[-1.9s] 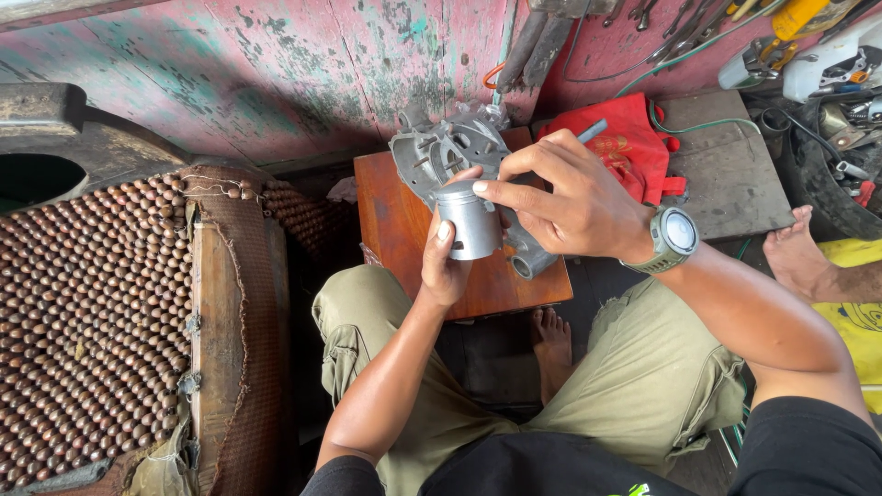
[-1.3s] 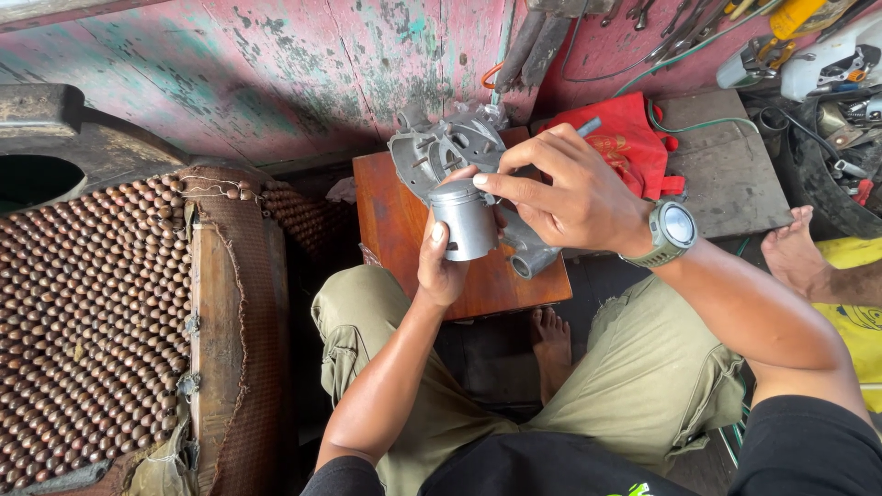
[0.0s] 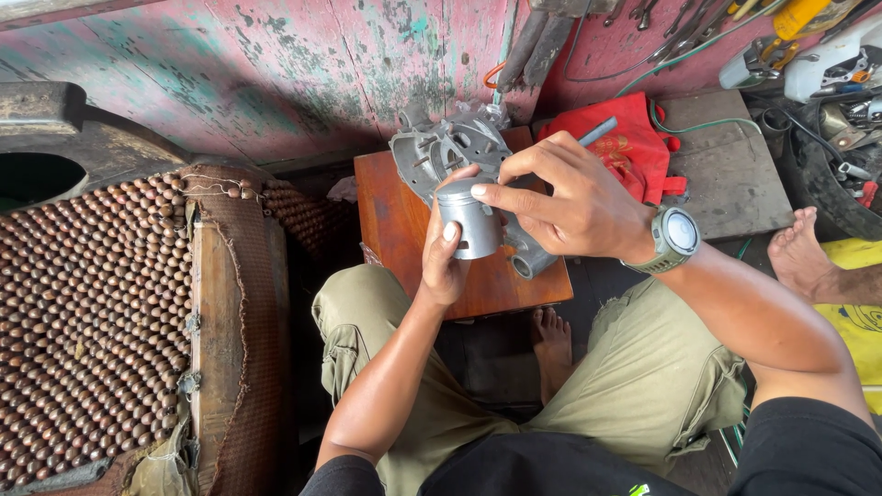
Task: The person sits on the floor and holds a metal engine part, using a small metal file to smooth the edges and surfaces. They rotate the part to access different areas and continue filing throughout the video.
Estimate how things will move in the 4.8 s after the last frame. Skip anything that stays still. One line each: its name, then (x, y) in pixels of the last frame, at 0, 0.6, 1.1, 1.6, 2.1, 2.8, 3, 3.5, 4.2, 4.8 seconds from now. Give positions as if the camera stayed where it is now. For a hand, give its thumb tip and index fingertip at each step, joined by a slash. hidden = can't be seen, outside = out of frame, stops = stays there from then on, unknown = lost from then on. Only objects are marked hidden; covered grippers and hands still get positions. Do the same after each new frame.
right hand: (513, 191)/(473, 196) (514, 189)/(478, 190) (511, 200)/(474, 200) (510, 204)/(471, 205) (512, 199)/(468, 201) (510, 204)/(465, 206) (515, 192)/(471, 188) (511, 198)/(493, 203) (506, 199)/(494, 201) (506, 207)/(493, 214)

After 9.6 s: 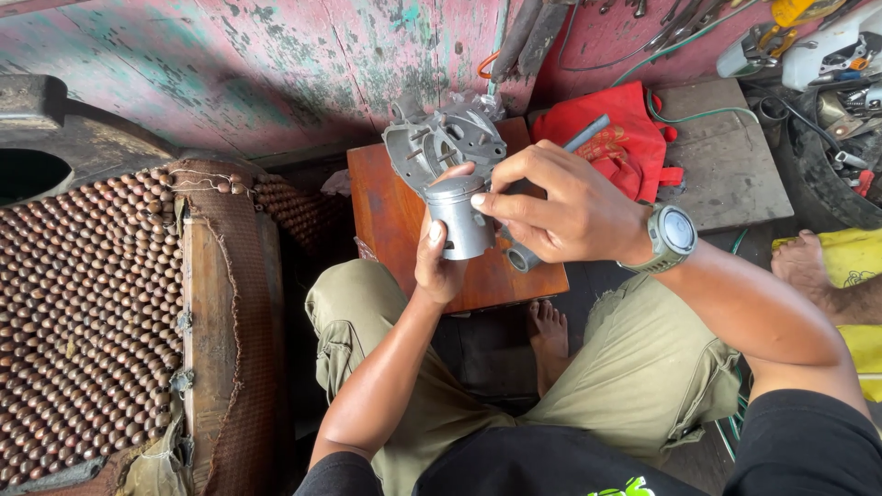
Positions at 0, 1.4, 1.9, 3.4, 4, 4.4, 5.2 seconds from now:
flat gray metal file: (583, 136) (583, 132) (582, 138) (588, 132) (592, 113) stops
right hand: (500, 204)/(475, 209) (499, 194)/(478, 198) (495, 207)/(473, 213) (504, 194)/(475, 200) (507, 181)/(475, 185) stops

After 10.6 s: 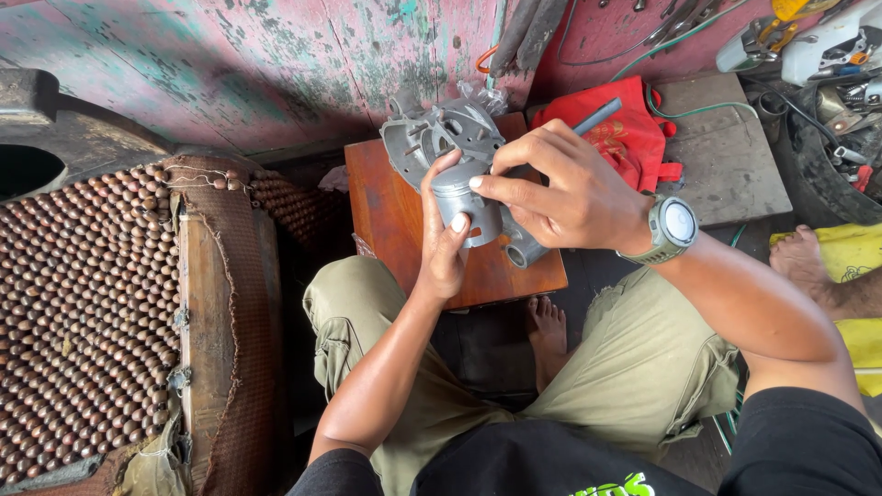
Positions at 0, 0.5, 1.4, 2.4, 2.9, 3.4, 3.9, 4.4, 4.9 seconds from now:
left hand: (455, 218)/(447, 152) (447, 221)/(443, 152) (449, 213)/(448, 152) (454, 211)/(445, 155) (449, 206)/(442, 149) (432, 204)/(443, 152) (446, 209)/(437, 153) stops
right hand: (505, 185)/(471, 186) (507, 175)/(476, 178) (511, 172)/(483, 174) (505, 183)/(471, 186) (509, 174)/(477, 175) (510, 168)/(482, 170) (511, 170)/(481, 170) (508, 183)/(474, 184) (504, 186)/(470, 191)

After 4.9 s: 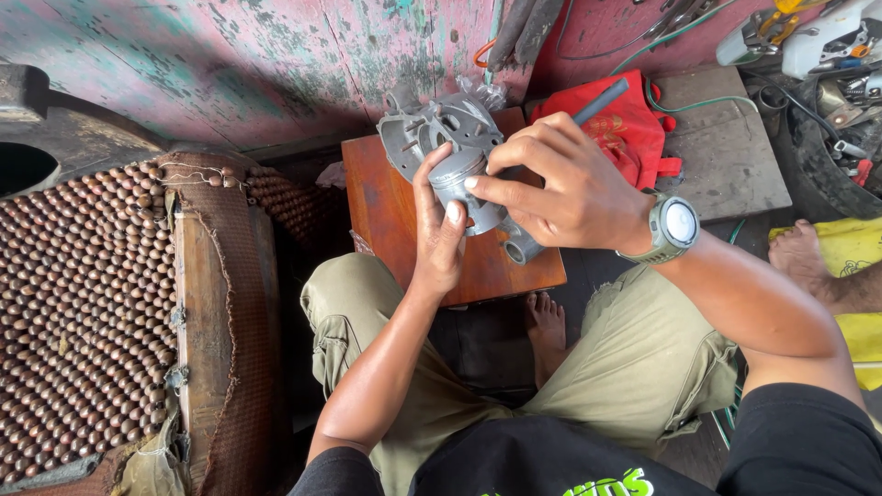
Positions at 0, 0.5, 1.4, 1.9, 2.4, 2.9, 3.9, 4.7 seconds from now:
left hand: (447, 207)/(439, 148) (443, 207)/(435, 149) (438, 210)/(434, 150) (430, 210)/(429, 150) (429, 212)/(426, 151) (435, 207)/(429, 151) (426, 206)/(430, 153) (427, 204)/(434, 153)
right hand: (502, 183)/(468, 188) (500, 183)/(466, 189) (495, 194)/(463, 201) (503, 181)/(465, 188) (507, 175)/(471, 182) (499, 181)/(469, 186) (488, 203)/(456, 210) (491, 198)/(461, 206)

